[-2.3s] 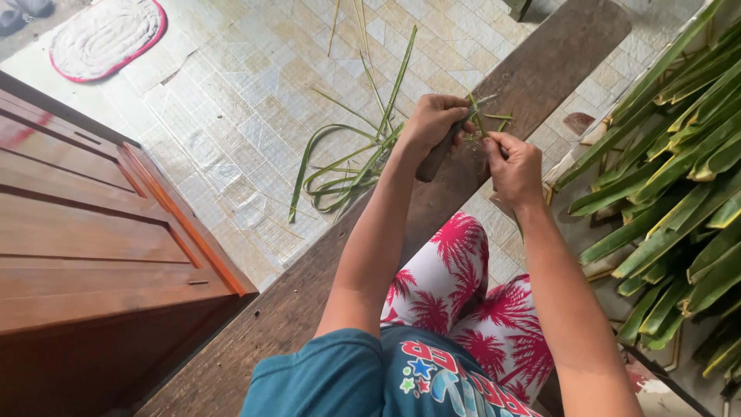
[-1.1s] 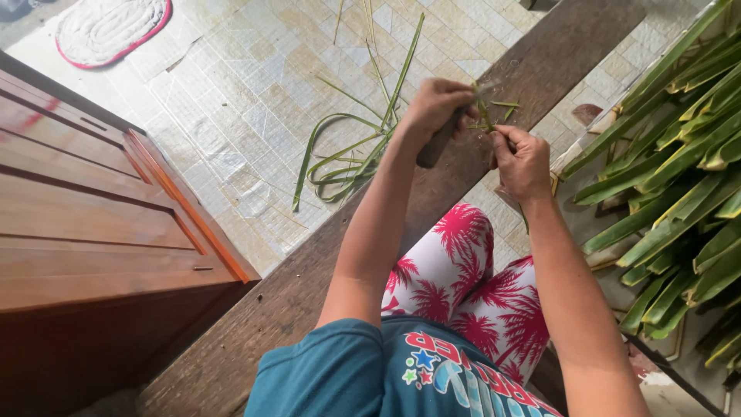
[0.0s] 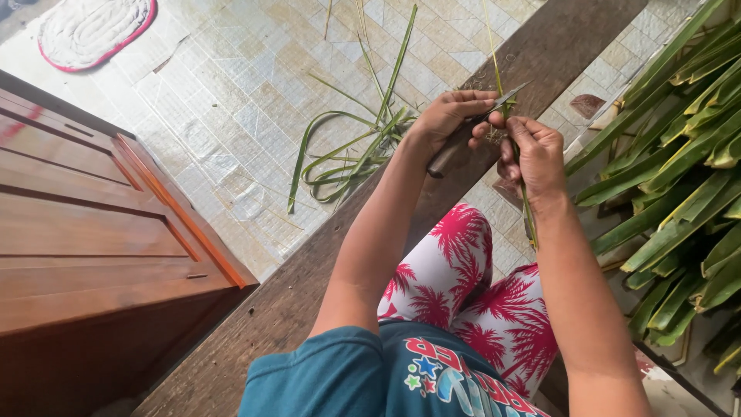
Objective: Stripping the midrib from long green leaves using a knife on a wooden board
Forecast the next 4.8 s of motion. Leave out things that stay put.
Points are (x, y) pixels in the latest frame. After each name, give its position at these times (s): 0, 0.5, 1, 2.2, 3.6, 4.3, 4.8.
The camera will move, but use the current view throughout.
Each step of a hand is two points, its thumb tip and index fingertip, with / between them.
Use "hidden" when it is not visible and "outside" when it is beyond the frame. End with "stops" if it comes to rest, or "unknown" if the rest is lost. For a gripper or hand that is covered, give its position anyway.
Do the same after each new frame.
wooden-handled knife: (471, 125) (466, 126) (465, 123) (440, 103) (471, 131) (436, 94) (479, 117)
thin green leaf midrib: (505, 109) (500, 115) (497, 109) (484, 107) (504, 114) (495, 105) (514, 98)
left hand: (489, 101)/(494, 96) (484, 99)/(486, 93) (483, 97)/(483, 93) (449, 75)/(453, 71) (489, 104)/(494, 99) (440, 66)/(445, 61) (497, 91)/(508, 86)
right hand: (513, 118)/(500, 120) (512, 120)/(496, 125) (513, 118)/(498, 123) (507, 128)/(492, 134) (517, 121)/(501, 126) (512, 126)/(501, 131) (515, 115)/(507, 113)

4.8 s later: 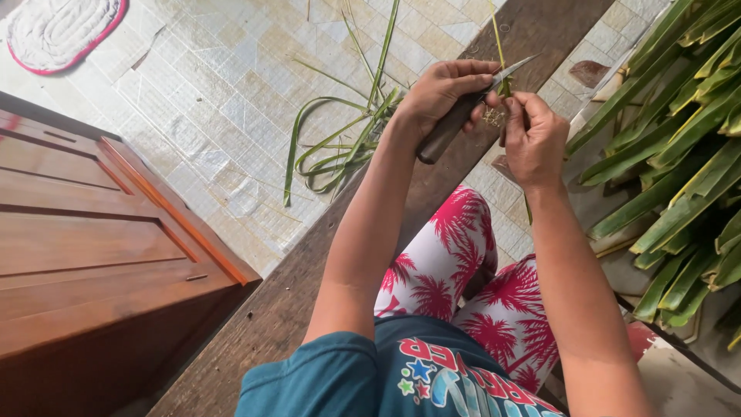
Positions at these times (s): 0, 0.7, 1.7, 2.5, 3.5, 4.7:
wooden-handled knife: (470, 105) (454, 104) (440, 106) (457, 108) (461, 107) (441, 89)
thin green leaf midrib: (506, 83) (493, 88) (476, 94) (488, 92) (496, 90) (496, 85)
left hand: (487, 77)/(499, 70) (473, 75)/(484, 66) (459, 76)/(466, 75) (472, 81)/(476, 73) (476, 82)/(488, 76) (448, 47)/(462, 38)
right hand: (508, 102)/(499, 99) (500, 112)/(503, 104) (489, 120)/(488, 114) (498, 114)/(490, 117) (501, 110)/(493, 116) (516, 106)/(499, 114)

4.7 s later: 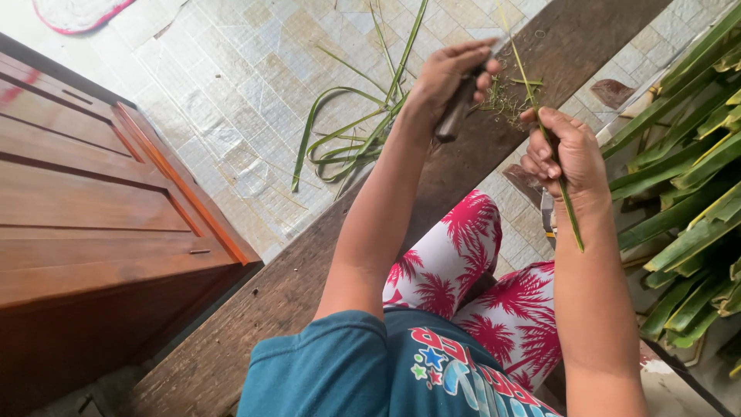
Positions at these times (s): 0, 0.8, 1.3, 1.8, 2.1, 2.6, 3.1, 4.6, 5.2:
wooden-handled knife: (469, 88) (501, 106) (483, 102) (462, 81) (483, 102) (462, 91) (461, 80) (467, 102) (488, 106)
left hand: (482, 46)/(496, 39) (521, 84)/(533, 74) (504, 77)/(514, 72) (472, 44)/(484, 32) (505, 76)/(517, 72) (481, 62)/(493, 56) (469, 42)/(478, 30) (495, 61)/(505, 55) (508, 77)/(517, 78)
right hand: (546, 110)/(528, 117) (549, 104)/(532, 106) (536, 111)/(522, 115) (536, 112)/(518, 117) (541, 106)/(527, 108) (535, 116)/(518, 121) stops

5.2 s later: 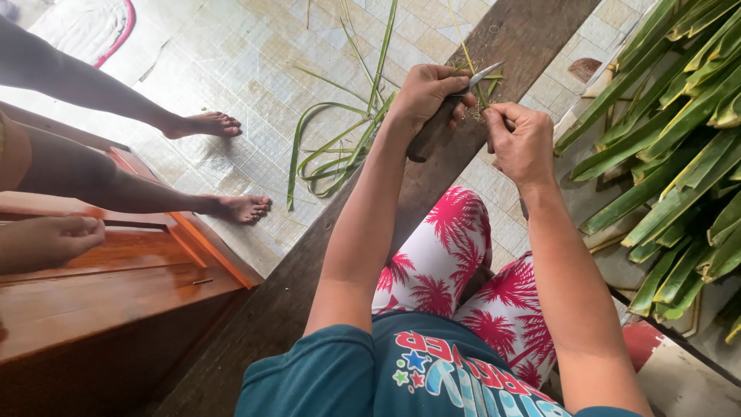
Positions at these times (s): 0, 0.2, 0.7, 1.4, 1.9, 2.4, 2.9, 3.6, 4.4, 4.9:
wooden-handled knife: (449, 109) (430, 99) (453, 108) (424, 87) (452, 106) (412, 77) (436, 118) (468, 116) (463, 114) (441, 100)
thin green leaf midrib: (478, 89) (468, 92) (487, 86) (475, 87) (486, 86) (473, 87) (468, 90) (513, 77) (492, 80) (486, 80)
left hand: (464, 79)/(473, 79) (441, 63)/(450, 60) (468, 77)/(479, 72) (428, 50)/(438, 39) (467, 77)/(477, 72) (403, 48)/(407, 36) (459, 88)/(442, 55) (491, 89)/(503, 73) (477, 87)/(485, 79) (451, 63)/(461, 54)
right hand: (489, 114)/(483, 117) (482, 120)/(474, 124) (496, 108)/(487, 114) (489, 114)/(479, 117) (496, 110)/(486, 115) (488, 115)/(479, 120) (485, 121)/(482, 109) (514, 102)/(514, 86) (499, 104)/(493, 94) (494, 114)/(495, 100)

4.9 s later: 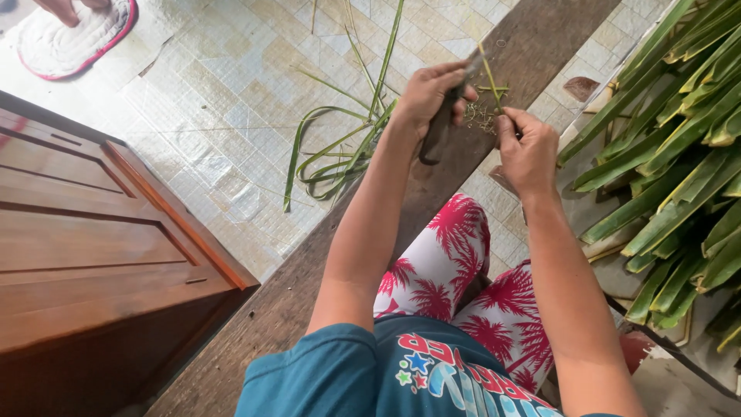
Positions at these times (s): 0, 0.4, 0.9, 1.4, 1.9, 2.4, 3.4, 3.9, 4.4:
wooden-handled knife: (448, 107) (463, 123) (461, 121) (468, 123) (462, 123) (469, 133) (455, 123) (459, 129) (452, 122)
left hand: (459, 70)/(470, 62) (480, 97)/(489, 92) (482, 92)/(497, 82) (486, 96)/(496, 87) (478, 98)/(485, 90) (489, 109)/(497, 100) (474, 94)/(487, 87) (478, 103)/(485, 103) (470, 94)/(482, 85)
right hand: (500, 122)/(501, 108) (503, 122)/(500, 105) (504, 119)/(501, 107) (509, 112)/(499, 114) (503, 115)/(491, 116) (511, 118)/(499, 121) (496, 124)/(486, 120) stops

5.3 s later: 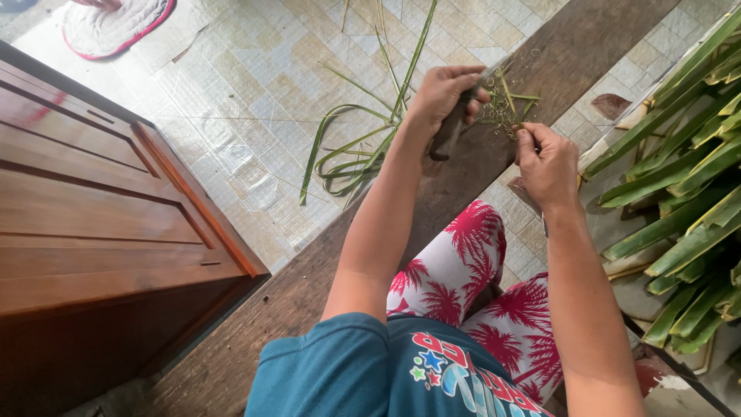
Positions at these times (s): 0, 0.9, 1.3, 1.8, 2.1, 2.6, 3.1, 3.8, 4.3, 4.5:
wooden-handled knife: (462, 107) (485, 126) (485, 120) (493, 126) (484, 120) (497, 133) (501, 133) (494, 130) (490, 128) (482, 113)
thin green leaf midrib: (511, 104) (533, 100) (528, 99) (535, 92) (524, 100) (536, 96) (536, 96) (527, 92) (522, 99) (519, 100)
left hand: (475, 75)/(484, 67) (512, 99)/(528, 92) (507, 93)/(517, 85) (514, 102)/(523, 94) (506, 90)/(516, 87) (519, 107)/(529, 98) (519, 104)/(528, 98) (511, 102)/(517, 94) (507, 96)/(512, 90) (493, 81)/(498, 76)
right hand: (521, 136)/(517, 127) (537, 123)/(527, 128) (540, 122)/(531, 119) (544, 119)/(535, 114) (528, 126)/(523, 121) (543, 124)/(541, 117) (535, 126)/(542, 114) (533, 129)/(534, 118) (526, 132)/(528, 121) (529, 135)/(530, 124)

